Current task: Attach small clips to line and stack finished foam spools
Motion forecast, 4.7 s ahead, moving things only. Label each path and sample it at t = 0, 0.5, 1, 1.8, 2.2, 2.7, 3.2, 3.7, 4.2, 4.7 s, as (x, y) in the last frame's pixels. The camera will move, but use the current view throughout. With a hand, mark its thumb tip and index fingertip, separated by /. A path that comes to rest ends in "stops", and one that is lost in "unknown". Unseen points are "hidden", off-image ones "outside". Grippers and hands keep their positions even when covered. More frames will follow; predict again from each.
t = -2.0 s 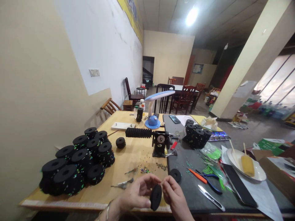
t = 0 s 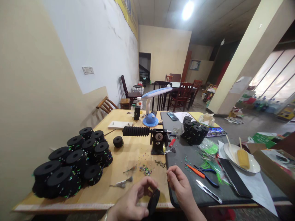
black foam spool wound with line: (153, 202) (153, 205) (152, 195) (150, 187) (153, 188) (156, 197) (153, 200) (159, 201) (156, 202) (155, 201)
left hand: (149, 219)/(155, 190) (146, 220)/(155, 188) (146, 208)/(153, 183) (152, 187)/(150, 184) (153, 190)/(152, 184) (156, 189)/(155, 194) (156, 190)/(156, 194) (159, 193)/(156, 195) (160, 197)/(156, 196) (153, 195)/(154, 184)
right hand: (169, 171)/(168, 175) (164, 178)/(163, 183) (159, 190)/(155, 195) (156, 191)/(154, 193) (156, 193)/(154, 193) (159, 200)/(158, 201) (157, 202)/(156, 198) (158, 204)/(158, 205) (160, 203)/(158, 202) (164, 194)/(163, 203)

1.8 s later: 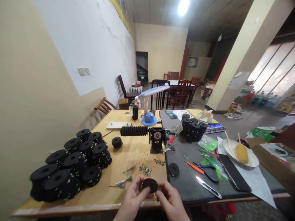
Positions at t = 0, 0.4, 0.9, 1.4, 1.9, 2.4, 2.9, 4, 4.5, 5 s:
black foam spool wound with line: (149, 186) (152, 187) (155, 195) (153, 199) (158, 200) (155, 200) (154, 199) (159, 201) (158, 202) (158, 204)
left hand: (151, 186)/(149, 183) (152, 189)/(151, 183) (155, 187)/(154, 193) (155, 188)/(155, 193) (158, 192)/(155, 193) (159, 195)/(156, 194) (152, 194)/(154, 183) (160, 206)/(158, 188) (162, 205)/(159, 190) (158, 211)/(161, 190)
right hand: (155, 190)/(154, 192) (155, 191)/(153, 191) (159, 198)/(157, 199) (156, 200)/(156, 196) (157, 202)/(158, 203) (159, 202)/(157, 201) (163, 192)/(163, 201) (162, 191)/(162, 197) (161, 194)/(160, 199) (160, 195)/(161, 201)

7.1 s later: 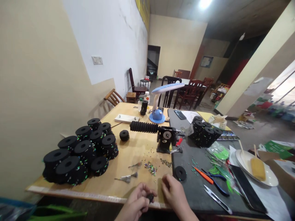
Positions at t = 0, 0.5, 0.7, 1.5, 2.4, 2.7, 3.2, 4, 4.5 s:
black foam spool wound with line: (150, 197) (146, 195) (145, 195) (142, 197) (142, 200) (143, 200) (144, 203) (148, 205) (147, 202)
left hand: (147, 204)/(148, 193) (143, 202)/(144, 191) (143, 202)/(144, 190) (146, 200)/(144, 187) (149, 203)/(146, 190) (150, 204)/(147, 191) (150, 208)/(147, 193) (148, 213)/(147, 191) (152, 203)/(148, 195)
right hand: (165, 183)/(162, 184) (159, 183)/(156, 184) (158, 181)/(156, 183) (150, 197)/(151, 204) (151, 201)/(152, 208) (152, 202)/(152, 208) (150, 202)/(153, 206) (151, 202)/(153, 208) (153, 203)/(154, 209)

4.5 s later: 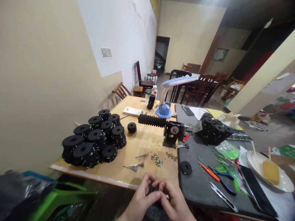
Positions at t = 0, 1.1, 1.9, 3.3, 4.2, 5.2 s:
left hand: (159, 193)/(155, 184) (159, 195)/(157, 180) (157, 201)/(157, 184) (159, 204)/(159, 192) (159, 203)/(159, 192) (166, 200)/(158, 192)
right hand: (160, 192)/(161, 198) (165, 192)/(162, 196) (163, 195)/(163, 201) (167, 202)/(166, 209) (166, 196)/(166, 201) (166, 197)/(167, 206)

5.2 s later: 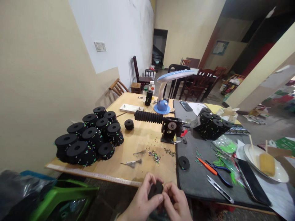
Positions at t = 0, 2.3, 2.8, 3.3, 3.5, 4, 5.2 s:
black foam spool wound with line: (156, 190) hidden hidden (184, 163) stops
empty black foam spool: (129, 123) (129, 123) (131, 122) (153, 157) (160, 168) (175, 173) (200, 181)
left hand: (162, 196)/(155, 188) (133, 134)/(136, 125) (135, 122)/(133, 118) (149, 165)/(155, 148) (154, 176)/(163, 157) (163, 187)/(157, 194) (147, 195)/(148, 204)

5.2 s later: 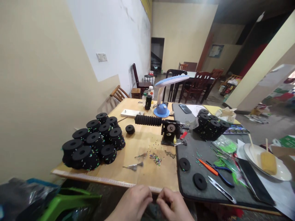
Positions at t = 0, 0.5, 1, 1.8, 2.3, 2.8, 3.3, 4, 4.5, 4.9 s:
thin wire bundle of small line stoppers: (142, 155) (142, 155) (142, 155) (142, 155) (145, 153) (147, 166) (154, 186) (156, 189) (155, 191) (151, 192)
left hand: (149, 196)/(150, 205) (145, 188)/(142, 196) (167, 199)/(163, 207) (163, 200)/(163, 206) (142, 156)/(147, 154) (148, 166)/(147, 167) (161, 189)/(151, 192) (162, 192)/(155, 193) (161, 192)/(159, 193) (161, 191)/(156, 196)
right hand: (158, 199)/(159, 207) (168, 197)/(169, 206) unknown

